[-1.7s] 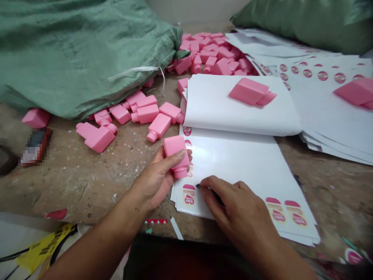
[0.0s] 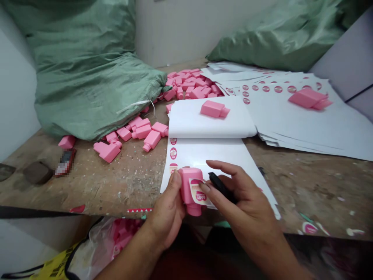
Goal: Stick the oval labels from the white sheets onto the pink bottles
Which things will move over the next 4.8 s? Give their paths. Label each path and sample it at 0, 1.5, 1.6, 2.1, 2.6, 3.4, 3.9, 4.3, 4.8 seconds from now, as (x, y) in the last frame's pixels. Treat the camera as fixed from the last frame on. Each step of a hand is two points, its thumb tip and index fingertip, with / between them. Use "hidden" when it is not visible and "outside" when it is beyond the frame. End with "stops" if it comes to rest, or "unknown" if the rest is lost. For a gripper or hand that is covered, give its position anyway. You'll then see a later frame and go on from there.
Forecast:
pink plastic bottle: (192, 191) (195, 197) (196, 201) (192, 202) (194, 203) (193, 200) (195, 207) (196, 206) (199, 210)
black craft knife: (221, 186) (230, 186) (220, 187) (227, 198) (228, 197) (223, 214) (219, 227) (249, 229) (251, 221)
pink and cream label: (199, 192) (197, 192) (198, 195) (193, 197) (196, 198) (195, 194) (199, 200) (200, 198) (205, 204)
left hand: (177, 168)/(195, 164) (206, 192)/(197, 176) (211, 200)/(201, 180) (210, 208)/(197, 183) (210, 207)/(199, 184) (183, 179)/(196, 185) (187, 182)/(207, 198) (187, 181)/(211, 201) (191, 182)/(218, 203)
right hand: (203, 183)/(203, 166) (208, 185)/(208, 174) (202, 186)/(201, 177) (219, 192)/(209, 192) (220, 189)/(212, 192) (226, 207)/(210, 210) (223, 215)/(202, 211) (227, 220)/(210, 207) (232, 221)/(213, 214)

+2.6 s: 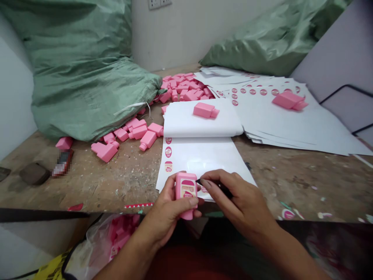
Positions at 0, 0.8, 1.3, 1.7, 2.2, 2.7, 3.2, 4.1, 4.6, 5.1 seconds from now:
pink plastic bottle: (186, 194) (186, 193) (187, 199) (189, 197) (191, 202) (193, 201) (194, 203) (191, 194) stops
black craft knife: (214, 186) (210, 201) (206, 212) (231, 211) (232, 204) (233, 198) (219, 216) (228, 203) (223, 227) (233, 190)
pink and cream label: (188, 190) (187, 187) (191, 192) (192, 190) (195, 194) (196, 192) (196, 192) (193, 182) (192, 186) (191, 191)
left hand: (199, 196)/(191, 177) (177, 174)/(188, 179) (180, 177)/(198, 190) (180, 176)/(201, 191) (184, 177)/(207, 193) (185, 178)/(204, 191) (188, 179)/(199, 186) (181, 171)/(187, 176) (180, 170)/(188, 174) (186, 179)/(185, 170)
right hand: (208, 180)/(201, 183) (213, 194)/(199, 198) (210, 202)/(192, 199) (213, 206)/(199, 195) (216, 203)/(201, 200) (213, 194)/(202, 196) (215, 201)/(201, 197) (207, 192)/(198, 192) (213, 212)/(193, 203) (215, 183)/(214, 176)

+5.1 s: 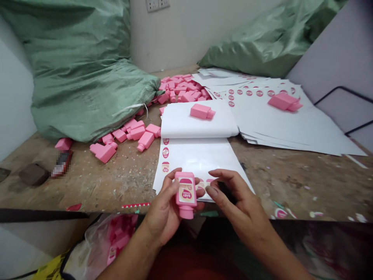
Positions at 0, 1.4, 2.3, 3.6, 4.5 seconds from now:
pink plastic bottle: (106, 153) (106, 153) (103, 149) (157, 150) (157, 150)
black craft knife: (225, 190) (206, 182) hidden (179, 162) (179, 163)
left hand: (180, 179)/(181, 171) (180, 184)/(183, 180) (110, 154)/(108, 148) (165, 146)/(165, 143) (164, 147)/(163, 144)
right hand: (208, 183)/(207, 176) (186, 185)/(186, 180) unknown

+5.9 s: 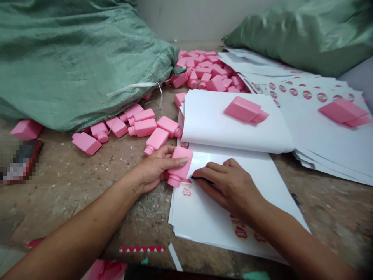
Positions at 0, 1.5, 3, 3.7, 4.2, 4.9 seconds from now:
pink plastic bottle: (180, 166) (180, 166) (180, 165) (179, 162) (194, 208) (244, 269)
black craft knife: (204, 180) (205, 184) (207, 185) (201, 204) (289, 245) outside
pink and cream label: (186, 188) (186, 188) (186, 188) (186, 188) (255, 252) outside
left hand: (188, 159)/(185, 151) (189, 160)/(185, 151) (188, 159)/(184, 152) (186, 156)/(185, 152) (210, 194)/(200, 178) (208, 214)/(229, 210)
right hand: (200, 175)/(194, 178) (201, 179)/(199, 184) (200, 182)/(198, 184) (195, 205)/(185, 188) (255, 239)/(257, 239) (294, 272)/(294, 261)

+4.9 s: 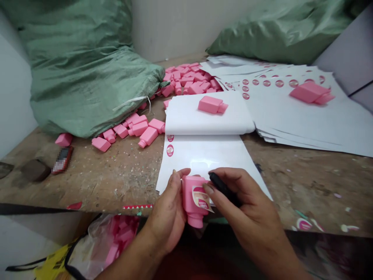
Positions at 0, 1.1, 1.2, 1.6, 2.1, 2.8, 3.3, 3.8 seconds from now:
pink plastic bottle: (195, 200) (197, 200) (199, 201) (197, 205) (202, 206) (197, 201) (184, 189) (194, 194)
black craft knife: (224, 189) (217, 188) (220, 188) (227, 192) (229, 196) (240, 213) (230, 198) (223, 187)
pink and cream label: (202, 198) (200, 194) (202, 195) (199, 200) (205, 206) (202, 206) (202, 199) (202, 194)
left hand: (174, 171)/(190, 170) (208, 196)/(192, 171) (211, 199)/(193, 173) (213, 211)/(191, 174) (202, 193)/(195, 175) (193, 182)/(187, 172) (183, 176)/(177, 165) (186, 176)/(188, 167)
right hand: (208, 185)/(208, 179) (211, 186)/(203, 177) (215, 184)/(208, 175) (206, 191)/(210, 190) (207, 193)/(212, 201) (218, 202)/(217, 209) unknown

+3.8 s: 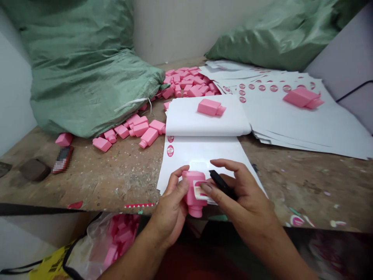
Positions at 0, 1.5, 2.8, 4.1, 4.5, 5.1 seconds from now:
pink plastic bottle: (195, 192) (190, 190) (194, 201) hidden hidden hidden
pink plastic bottle: (102, 144) (102, 144) (102, 144) (96, 147) (99, 156) (180, 167)
black craft knife: (222, 184) (211, 185) (211, 192) hidden (225, 179) (231, 188)
pink and cream label: (202, 191) (197, 190) (194, 196) hidden hidden hidden
left hand: (187, 175)/(189, 166) (195, 183)/(186, 169) (203, 211)/(190, 175) (104, 148)/(105, 142) (105, 161)/(109, 148) (172, 157)/(176, 155)
right hand: (204, 183)/(207, 170) (201, 181)/(198, 169) (193, 195)/(194, 179) unknown

